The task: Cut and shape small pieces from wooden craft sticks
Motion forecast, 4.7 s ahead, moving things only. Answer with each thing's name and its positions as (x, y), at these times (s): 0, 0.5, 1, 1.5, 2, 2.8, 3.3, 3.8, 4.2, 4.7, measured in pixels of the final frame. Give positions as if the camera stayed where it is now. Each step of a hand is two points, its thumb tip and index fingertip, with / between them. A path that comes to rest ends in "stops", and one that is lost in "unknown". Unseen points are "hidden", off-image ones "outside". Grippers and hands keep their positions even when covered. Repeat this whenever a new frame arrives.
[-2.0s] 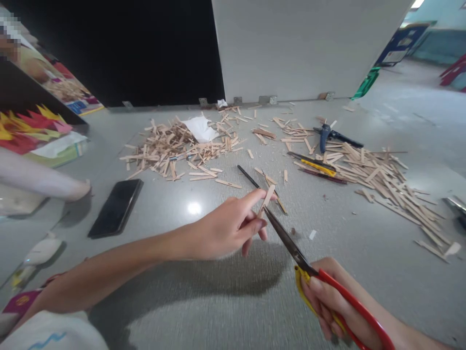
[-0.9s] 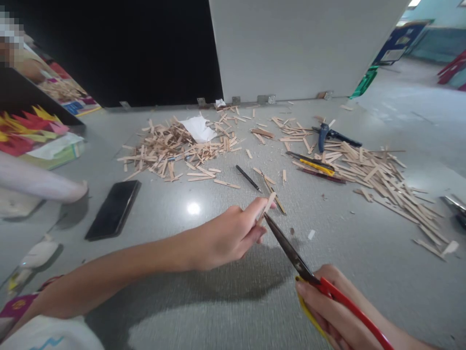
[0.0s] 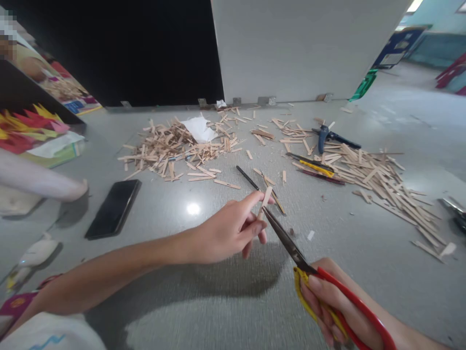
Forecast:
left hand: (269, 221)/(275, 208) (268, 227)/(274, 208) (272, 234)/(278, 210) (266, 231)/(275, 206) (267, 233)/(276, 202) (270, 232)/(277, 217) (263, 228)/(271, 221) (255, 218)/(266, 218) (255, 200)/(245, 221) (258, 209)/(228, 224)
right hand: (303, 273)/(314, 306) (294, 272)/(314, 305) (287, 275)/(309, 307) (288, 276)/(308, 303) (292, 276)/(309, 311) (294, 271)/(311, 318) (289, 270)/(318, 328) unknown

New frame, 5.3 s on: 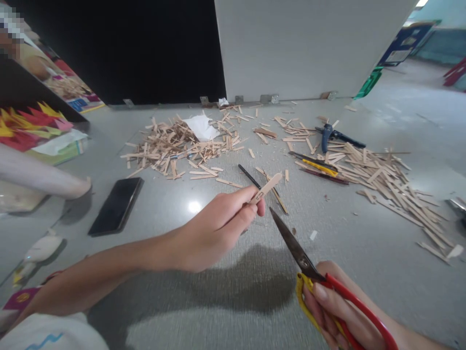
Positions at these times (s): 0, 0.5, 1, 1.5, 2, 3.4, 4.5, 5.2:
scissors with red and yellow handles: (313, 277) (348, 209) (345, 204) stops
wooden craft stick: (264, 191) (265, 192) (248, 212) (245, 211) (237, 187) (246, 193) stops
slim gold craft knife: (280, 201) (280, 201) (271, 185) (268, 191) (256, 195) (252, 205) stops
left hand: (258, 204)/(258, 222) (252, 195)/(249, 200) (256, 208)/(231, 210) (257, 211)/(252, 199) (244, 194)/(242, 195) (247, 201)/(240, 219) stops
right hand: (308, 279)/(312, 308) (346, 215)/(363, 232) (284, 194)/(276, 196) (281, 196)/(274, 196) (274, 202)/(272, 207) (272, 218)/(256, 204) (274, 222)/(251, 204) (270, 215)/(255, 201)

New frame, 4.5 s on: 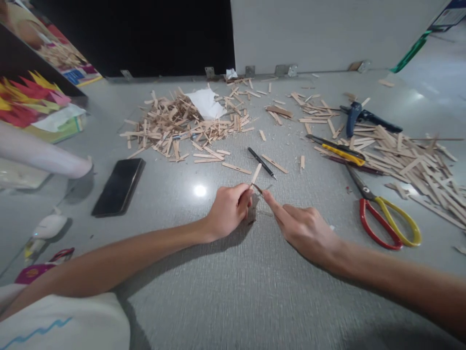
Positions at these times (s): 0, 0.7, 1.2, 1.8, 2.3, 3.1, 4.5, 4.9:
wooden craft stick: (254, 179) (254, 177) (257, 178) (255, 176) (256, 177) (258, 173) (245, 164) (256, 177)
slim gold craft knife: (270, 200) (272, 198) (261, 195) (270, 200) (269, 202) (274, 195) (279, 182) (282, 184)
left hand: (254, 190)/(248, 207) (256, 188)/(249, 207) (257, 190)/(249, 208) (259, 186)/(251, 206) (260, 185)/(249, 205) (256, 178)/(254, 193) (248, 174)/(243, 187) (252, 180)/(240, 201)
right hand: (286, 213)/(260, 193) (282, 206)/(265, 190) (291, 211)/(266, 187) (278, 204)/(262, 189) (282, 207)/(265, 188) (283, 204)/(266, 187) (292, 191)/(280, 183) (291, 190)/(280, 184)

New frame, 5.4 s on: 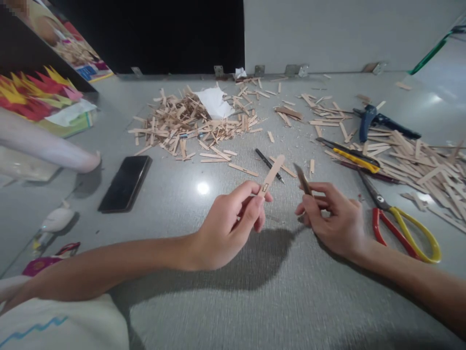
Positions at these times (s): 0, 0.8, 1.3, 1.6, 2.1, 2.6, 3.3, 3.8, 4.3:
wooden craft stick: (269, 178) (269, 184) (267, 185) (265, 186) (266, 187) (264, 185) (267, 184) (262, 181) (275, 189)
slim gold craft knife: (307, 188) (285, 209) (283, 213) (282, 212) (279, 209) (278, 207) (276, 207) (315, 193) (319, 191)
left hand: (263, 196)/(268, 210) (263, 196)/(256, 210) (260, 200)/(254, 210) (258, 198)/(254, 210) (257, 196)/(253, 208) (257, 194)/(252, 207) (257, 193)/(254, 206) (256, 187)/(256, 201) (269, 199)/(277, 205)
right hand: (303, 197)/(297, 193) (286, 219)/(270, 197) (282, 219)/(268, 199) (279, 217)/(266, 197) (273, 211)/(261, 196) (275, 206)/(262, 194) (270, 207)/(259, 193) (300, 189)/(287, 179) (307, 192)/(302, 203)

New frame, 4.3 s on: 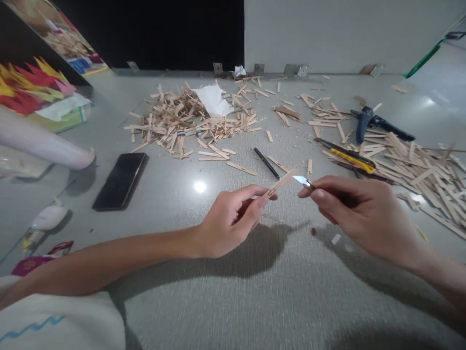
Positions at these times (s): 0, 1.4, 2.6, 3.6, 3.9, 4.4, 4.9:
wooden craft stick: (274, 189) (273, 190) (271, 190) (264, 183) (268, 185) stops
slim gold craft knife: (317, 191) (294, 212) (280, 217) (286, 207) (286, 209) stops
left hand: (268, 198)/(275, 204) (266, 204)/(260, 215) (264, 202)/(258, 215) (280, 195)/(274, 206) (278, 199)/(268, 218) (273, 199)/(264, 219) (273, 197)/(267, 215)
right hand: (305, 192)/(300, 203) (298, 216)/(274, 200) (276, 219)/(260, 202) (287, 209)/(273, 196) (286, 210)/(274, 197) (284, 213)/(269, 198) (282, 211)/(268, 199)

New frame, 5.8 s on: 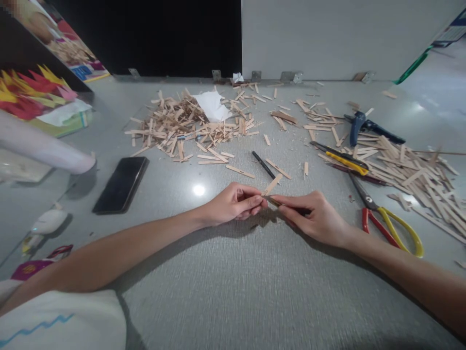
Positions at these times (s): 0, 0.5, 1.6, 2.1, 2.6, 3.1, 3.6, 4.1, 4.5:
wooden craft stick: (269, 189) (267, 183) (266, 193) (262, 183) (264, 185) (269, 190) (274, 205) (275, 221) (274, 218)
slim gold craft knife: (285, 206) (286, 203) (289, 202) (290, 195) (285, 205) (297, 203) (297, 200) (292, 199) (285, 201)
left hand: (274, 202)/(264, 212) (271, 197)/(268, 205) (265, 190)/(248, 208) (259, 189)/(259, 201) (266, 195)/(266, 203) (265, 197)/(265, 210) (267, 211)/(272, 211) (273, 223)/(276, 228) (269, 222)/(268, 228)
right hand: (279, 206)/(264, 200) (281, 203)/(269, 193) (287, 203)/(273, 192) (289, 200)/(280, 189) (284, 208)/(273, 198) (289, 200)/(285, 186) (286, 202)/(286, 203) (281, 207)/(281, 209) (276, 208)/(279, 212)

